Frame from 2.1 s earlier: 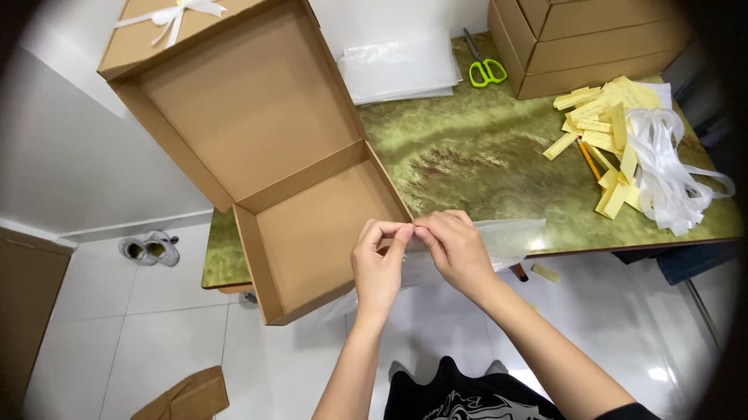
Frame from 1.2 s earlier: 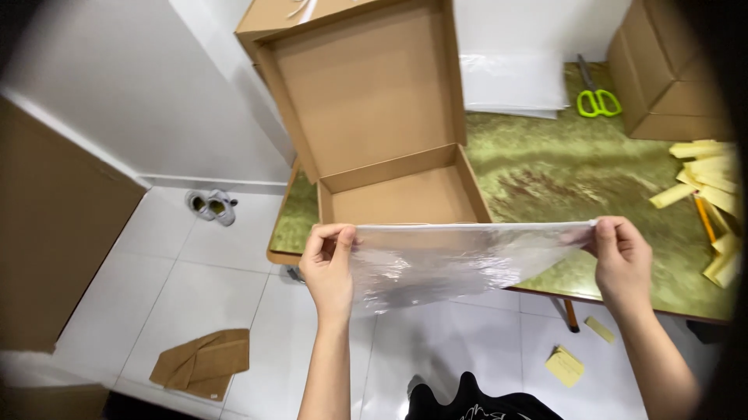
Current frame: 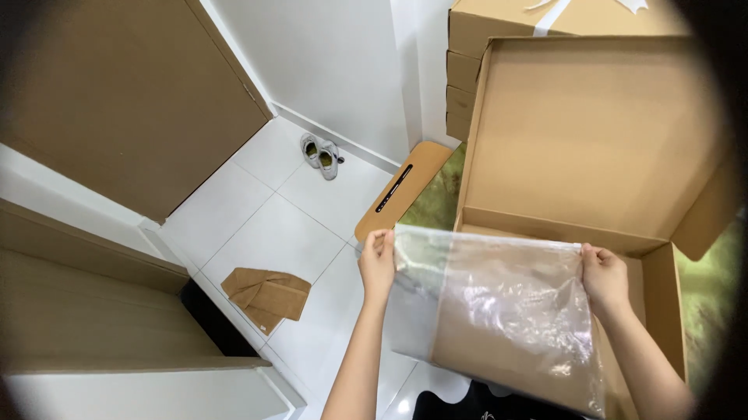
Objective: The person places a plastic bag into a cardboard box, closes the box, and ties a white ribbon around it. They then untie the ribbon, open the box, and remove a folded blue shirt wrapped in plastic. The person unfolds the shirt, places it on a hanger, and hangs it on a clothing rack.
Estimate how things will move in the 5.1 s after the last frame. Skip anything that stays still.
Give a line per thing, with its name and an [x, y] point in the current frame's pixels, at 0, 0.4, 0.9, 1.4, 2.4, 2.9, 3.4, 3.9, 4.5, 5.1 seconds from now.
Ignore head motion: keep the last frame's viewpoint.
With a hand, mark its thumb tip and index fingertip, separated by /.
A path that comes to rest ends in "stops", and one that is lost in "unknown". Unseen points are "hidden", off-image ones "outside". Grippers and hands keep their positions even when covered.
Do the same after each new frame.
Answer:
clear plastic zip bag: [497, 313] [504, 307] [499, 324] [496, 343] [584, 366] [565, 363] [565, 362] outside [554, 372] [484, 346]
left hand: [391, 233]/[392, 238] [416, 277]/[422, 288] [416, 313]/[428, 314] [412, 318]/[423, 315] [472, 308]/[479, 248] [440, 297]/[464, 298] [453, 302]/[463, 296] [584, 367]/[594, 368] [454, 317]/[449, 256] [401, 335]/[401, 333]
right hand: [586, 245]/[578, 259] [592, 260]/[579, 270] [569, 343]/[580, 378] [583, 385]/[588, 400] outside outside/[709, 330] outside [577, 369]/[574, 349] [724, 343]/[724, 368] [565, 337]/[561, 336]

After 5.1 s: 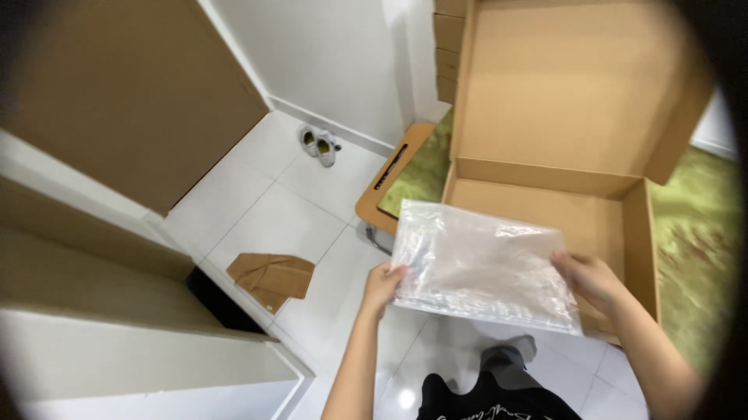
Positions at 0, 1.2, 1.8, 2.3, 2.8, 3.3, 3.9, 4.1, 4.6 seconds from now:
clear plastic zip bag: [482, 266] outside outside outside outside [736, 113] stops
plain cardboard mailer box: [549, 192] [549, 192] [549, 192] [549, 192] [549, 192] [549, 192] [570, 186] [565, 192] [549, 206]
left hand: [406, 267]/[406, 268] outside outside outside [715, 159]/[662, 158] [732, 173]/[717, 170] [516, 277]/[508, 262] [484, 288]/[465, 266] [415, 256]/[404, 251]
right hand: [553, 255]/[551, 260] outside outside outside [720, 168]/[717, 169] [732, 153]/[708, 160] [689, 57]/[722, 36] [694, 71]/[727, 44] outside

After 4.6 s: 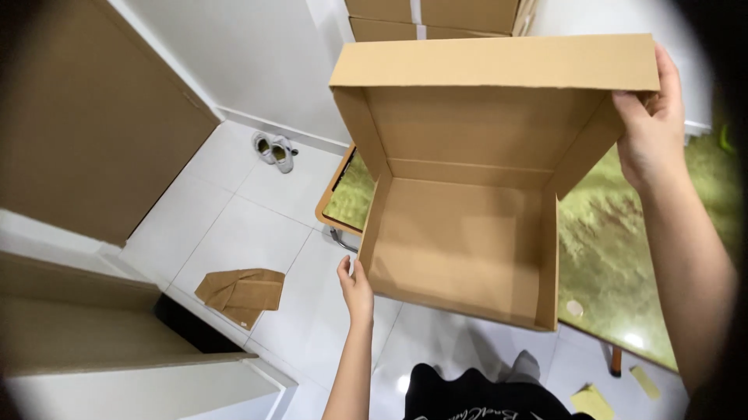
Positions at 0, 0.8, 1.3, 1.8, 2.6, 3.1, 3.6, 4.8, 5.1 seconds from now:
plain cardboard mailer box: [467, 198] [469, 207] [463, 207] [469, 231] [481, 219] [519, 203] [501, 190] outside outside
left hand: [355, 262]/[347, 257] [336, 168]/[335, 144] [320, 147]/[332, 124] [332, 231]/[347, 224] [340, 229]/[365, 213] [334, 191]/[353, 167] [348, 174]/[362, 152] [655, 201]/[614, 169] outside
right hand: [614, 85]/[650, 44] [650, 135]/[694, 94] [628, 148]/[660, 88] [598, 297]/[599, 286] [606, 287]/[625, 255] [733, 210]/[705, 195] [708, 169]/[682, 154] outside outside

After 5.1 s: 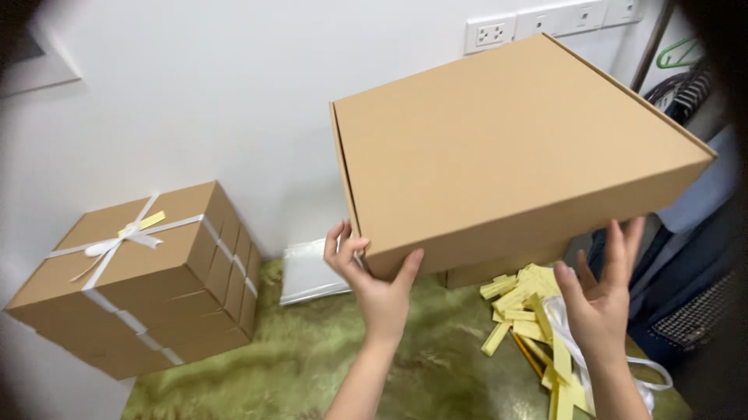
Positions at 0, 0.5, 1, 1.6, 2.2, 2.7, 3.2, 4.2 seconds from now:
plain cardboard mailer box: [508, 163] [522, 87] [532, 83] [517, 98] [517, 98] hidden hidden hidden
cardboard gift box: [123, 251] [123, 251] [123, 251] [123, 251] [123, 251] [123, 251] [134, 238] outside
white ribbon: [123, 237] [123, 237] [123, 237] [123, 237] [123, 237] [123, 237] [123, 237] outside
folded yellow paper note: [150, 220] [150, 220] [150, 220] [150, 220] [150, 220] [150, 220] [150, 220] [81, 413]
left hand: [414, 253]/[366, 245] [479, 136]/[448, 125] [484, 133]/[448, 119] [482, 139]/[454, 113] [293, 302]/[289, 295] [168, 296]/[178, 295] [149, 295]/[170, 287] outside
right hand: [561, 267]/[611, 220] [574, 194]/[594, 161] [537, 168]/[568, 137] [512, 191]/[535, 158] [370, 288]/[367, 274] [214, 295]/[222, 287] [158, 234]/[192, 238] [227, 357]/[219, 355]

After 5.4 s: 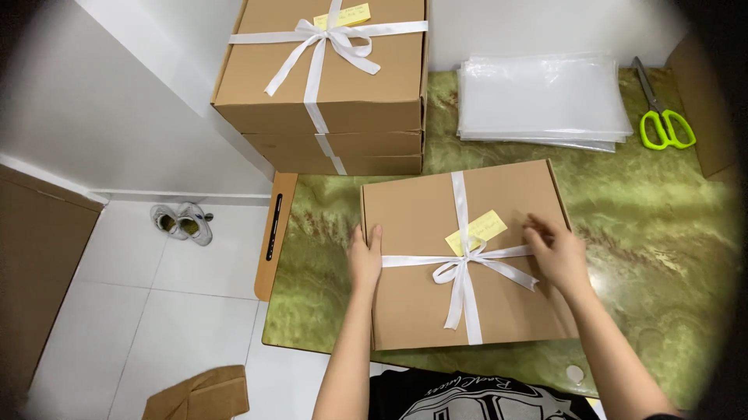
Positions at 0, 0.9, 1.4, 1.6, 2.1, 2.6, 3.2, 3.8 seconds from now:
folded yellow paper note: [477, 232] [506, 212] [478, 210] [488, 215] [492, 232] [501, 233] [499, 246] [509, 255]
left hand: [378, 225]/[361, 225] [379, 226]/[357, 211] [473, 219]/[469, 205] [482, 228]/[470, 198] [499, 240]/[502, 216] [491, 239]/[496, 230] [476, 240]/[480, 236] [497, 244]/[499, 238]
right hand: [526, 234]/[530, 217] [534, 215]/[537, 214] [490, 246]/[492, 246] [507, 239]/[514, 227] [510, 233]/[512, 212] [501, 242]/[503, 214] [521, 244]/[518, 207] [525, 232]/[525, 205]

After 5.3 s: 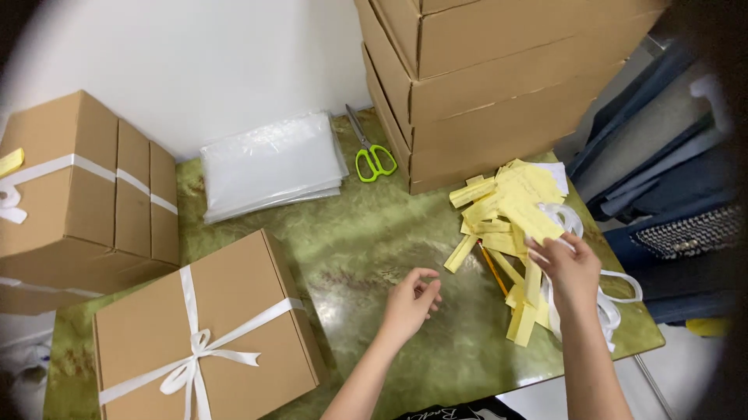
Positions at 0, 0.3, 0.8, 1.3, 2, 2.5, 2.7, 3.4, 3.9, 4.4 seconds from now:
white ribbon: [196, 352] [196, 352] [196, 352] [198, 353] [190, 360] [192, 350] [180, 359] [198, 349] [222, 331] [180, 353]
folded yellow paper note: [532, 219] [501, 201] hidden hidden hidden hidden hidden hidden hidden hidden
left hand: [437, 284]/[438, 278] [419, 284]/[421, 278] [319, 313]/[318, 308] [203, 409]/[191, 401] outside outside outside [197, 388]/[198, 379] [201, 310]/[198, 293] [131, 305]/[137, 288]
right hand: [545, 244]/[560, 233] [488, 218]/[508, 206] [393, 290]/[386, 278] [240, 380]/[231, 365] [283, 325]/[283, 312] [199, 413]/[213, 386] [192, 412]/[198, 412] [374, 301]/[374, 284] [270, 346]/[273, 322] [268, 343]/[273, 322]

